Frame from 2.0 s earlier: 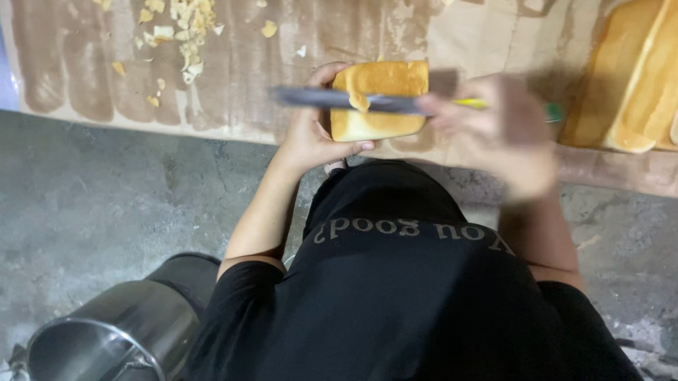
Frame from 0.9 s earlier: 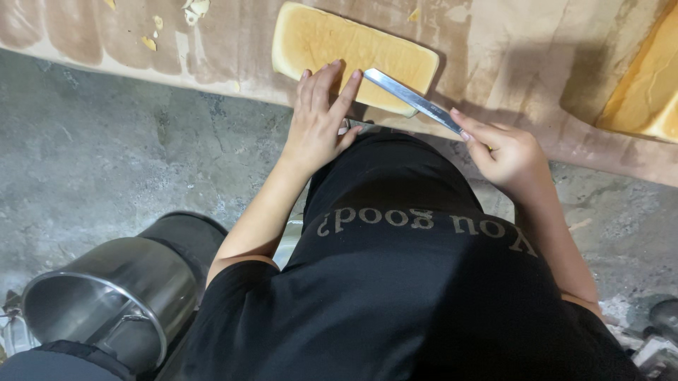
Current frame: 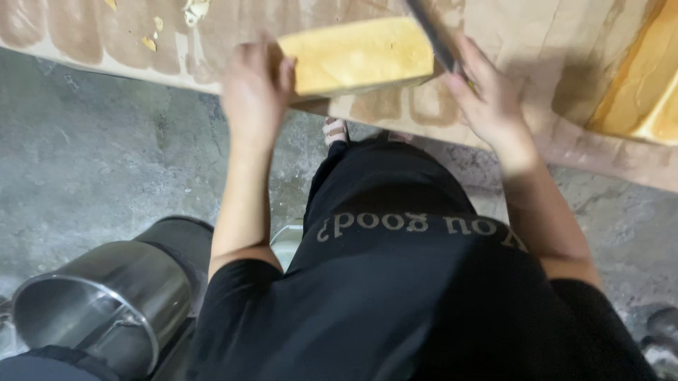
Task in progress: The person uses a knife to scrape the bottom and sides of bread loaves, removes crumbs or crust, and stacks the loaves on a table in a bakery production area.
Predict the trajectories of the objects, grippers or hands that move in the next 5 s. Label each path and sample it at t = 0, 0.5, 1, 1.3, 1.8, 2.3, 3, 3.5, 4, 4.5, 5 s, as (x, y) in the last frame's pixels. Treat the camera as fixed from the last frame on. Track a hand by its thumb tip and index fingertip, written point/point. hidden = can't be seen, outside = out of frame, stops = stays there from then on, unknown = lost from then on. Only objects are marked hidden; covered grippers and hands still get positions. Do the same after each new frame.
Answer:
serrated knife with yellow-green handle: (445, 55) (467, 114) (460, 127) (470, 113) (464, 115) (475, 75) (471, 79) (449, 48) (457, 75) (446, 78) (457, 86)
golden bread loaf: (355, 58) (348, 70) (348, 70) (348, 70) (348, 70) (360, 63) (330, 47) (353, 56) (342, 48) (333, 55) (328, 56)
left hand: (291, 58)/(269, 42) (390, 115)/(378, 49) (347, 73)/(345, 56) (312, 62)/(298, 18) (400, 100)/(389, 53) (316, 113)/(292, 49) (357, 100)/(352, 11) (308, 103)/(283, 51) (333, 52)/(324, 23) (383, 54)/outside (358, 43)/(346, 5)
right hand: (449, 87)/(460, 47) (483, 136)/(486, 112) (476, 143)/(477, 118) (481, 135)/(483, 111) (476, 143)/(477, 118) (481, 110)/(484, 78) (482, 105)/(487, 81) (436, 65)/(441, 36) (456, 96)/(464, 57) (449, 103)/(450, 68) (441, 107)/(438, 82)

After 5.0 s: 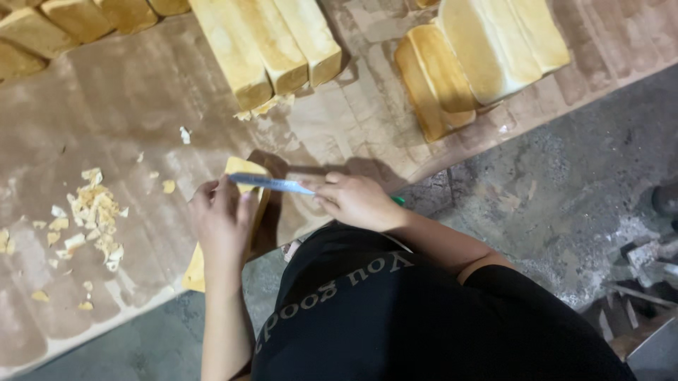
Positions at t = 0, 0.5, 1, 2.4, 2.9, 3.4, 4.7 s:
serrated knife with yellow-green handle: (312, 189) (293, 199) (323, 140) (310, 132) (310, 132) (317, 145) (358, 164)
golden bread loaf: (226, 222) (244, 205) (249, 200) (450, 62) (467, 80) stops
golden bread loaf: (231, 51) (231, 51) (231, 51) (231, 51) (262, 66) hidden (274, 209)
left hand: (242, 201)/(221, 187) (226, 274)/(205, 256) (275, 230)/(230, 194) (295, 114)/(250, 69) (276, 68)/(238, 48) unknown
right hand: (318, 204)/(306, 191) (323, 197)/(311, 182) (339, 147)/(330, 129) (442, 62)/(455, 39) (367, 150)/(362, 143) (352, 171)/(338, 144) (382, 169)/(376, 163)

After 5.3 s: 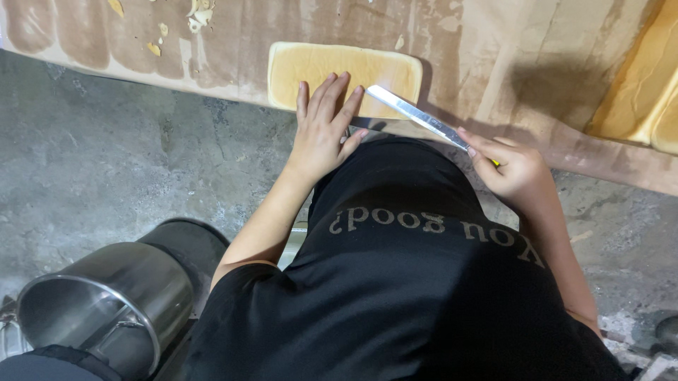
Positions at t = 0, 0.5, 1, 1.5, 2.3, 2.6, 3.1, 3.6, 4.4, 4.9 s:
serrated knife with yellow-green handle: (450, 135) (471, 116) (512, 80) (491, 56) (491, 56) (493, 42) (479, 84) (429, 110) (392, 2) (423, 60)
golden bread loaf: (345, 80) (345, 80) (345, 80) (345, 80) (342, 80) (344, 71) (355, 49) (348, 56) (288, 77) (331, 87)
left hand: (365, 132)/(358, 87) (291, 47)/(286, 53) outside (444, 10)/outside (387, 115)/(401, 41) (413, 104)/(423, 19) (382, 98)/(300, 22) (381, 100)/(290, 30) (257, 114)/(200, 57) (282, 94)/(245, 66)
right hand: (473, 154)/(462, 129) (485, 136)/(481, 124) (512, 101)/(513, 88) (388, 71)/(386, 45) unknown

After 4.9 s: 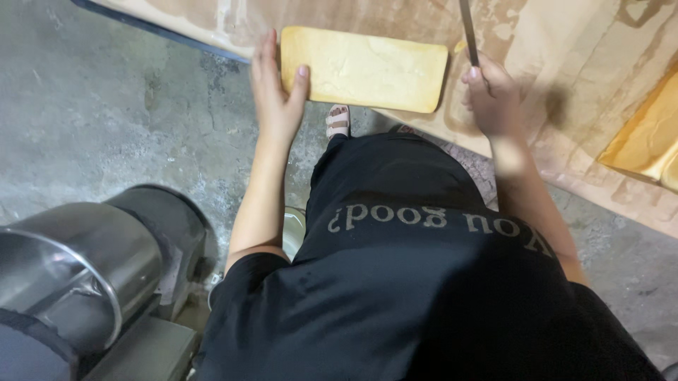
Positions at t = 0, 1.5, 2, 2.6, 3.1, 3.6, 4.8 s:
serrated knife with yellow-green handle: (472, 55) hidden hidden (509, 12) stops
golden bread loaf: (363, 69) (434, 56) (414, 52) (412, 50) (375, 42) (420, 15) (417, 21)
left hand: (309, 68)/(274, 29) (342, 99)/(341, 92) (353, 102)/(348, 98) (329, 105)/(312, 42) (333, 97)/(324, 28) (387, 93)/(395, 39) (372, 101)/(345, 19)
right hand: (468, 71)/(465, 51) (484, 44)/(474, 11) (462, 39)/(457, 6) (473, 29)/(452, 9) (387, 57)/(419, 10) (385, 34)/(371, 1) (479, 25)/outside

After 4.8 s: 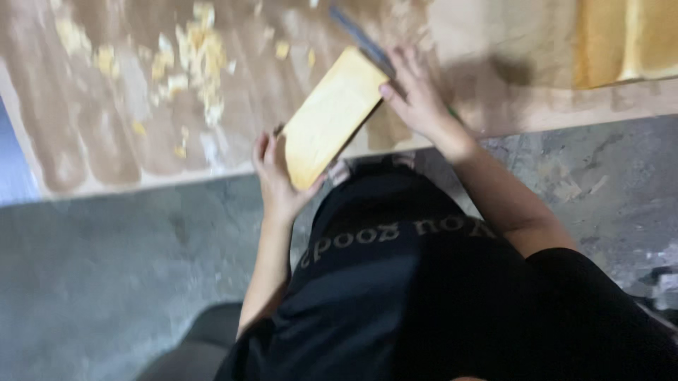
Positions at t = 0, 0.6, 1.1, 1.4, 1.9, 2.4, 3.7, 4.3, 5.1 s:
serrated knife with yellow-green handle: (390, 70) (390, 70) (390, 70) (390, 70) (390, 70) (390, 70) (368, 84) (506, 114) (530, 71)
golden bread loaf: (331, 116) (330, 128) (309, 125) (402, 82) outside outside stops
small clump of crust scraps: outside outside outside outside outside outside outside (360, 46) hidden
left hand: (328, 181)/(277, 142) (319, 176)/(273, 141) (270, 150)/(252, 125) (357, 111)/(340, 72) outside outside (327, 84)/(289, 47) (420, 90)/(398, 40) (361, 152)/(390, 128)
right hand: (379, 94)/(385, 56) (381, 60)/(379, 29) (367, 111)/(372, 57) (492, 74)/(526, 5) outside outside (379, 128)/(378, 87) (491, 140)/(509, 118) (404, 26)/outside

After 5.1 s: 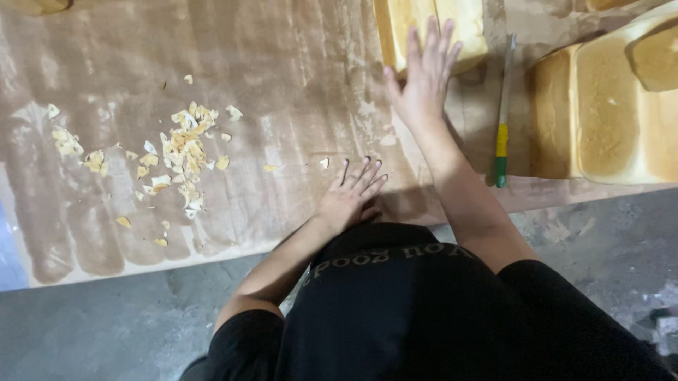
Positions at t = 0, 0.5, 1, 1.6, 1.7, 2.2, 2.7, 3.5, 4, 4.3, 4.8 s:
serrated knife with yellow-green handle: (504, 114) (504, 114) (504, 114) (504, 114) (504, 114) (501, 102) (491, 111) (459, 122) (402, 118) (431, 100) (314, 87)
golden bread loaf: (406, 34) (406, 34) (406, 34) outside (373, 13) (358, 159) (374, 119) (335, 134) (328, 141) (311, 159) (270, 178)
left hand: (349, 189)/(377, 167) (293, 147)/(272, 110) (295, 153)/(275, 119) (345, 143)/(336, 101) (319, 126)/(297, 87) (356, 204)/(367, 132) (373, 164)/(358, 85) (346, 166)/(304, 98) (335, 177)/(294, 107) (324, 194)/(282, 126) (255, 215)/(190, 168)
right hand: (385, 70)/(411, 28) (370, 48)/(360, 34) (320, 89)/(313, 77) (370, 59)/(369, 12) (362, 83)/(354, 42) (470, 129)/(476, 113) (479, 146)/(493, 103) (457, 132)/(448, 114) (433, 131)/(424, 113) (424, 118)/(425, 95) (315, 90)/(307, 59)

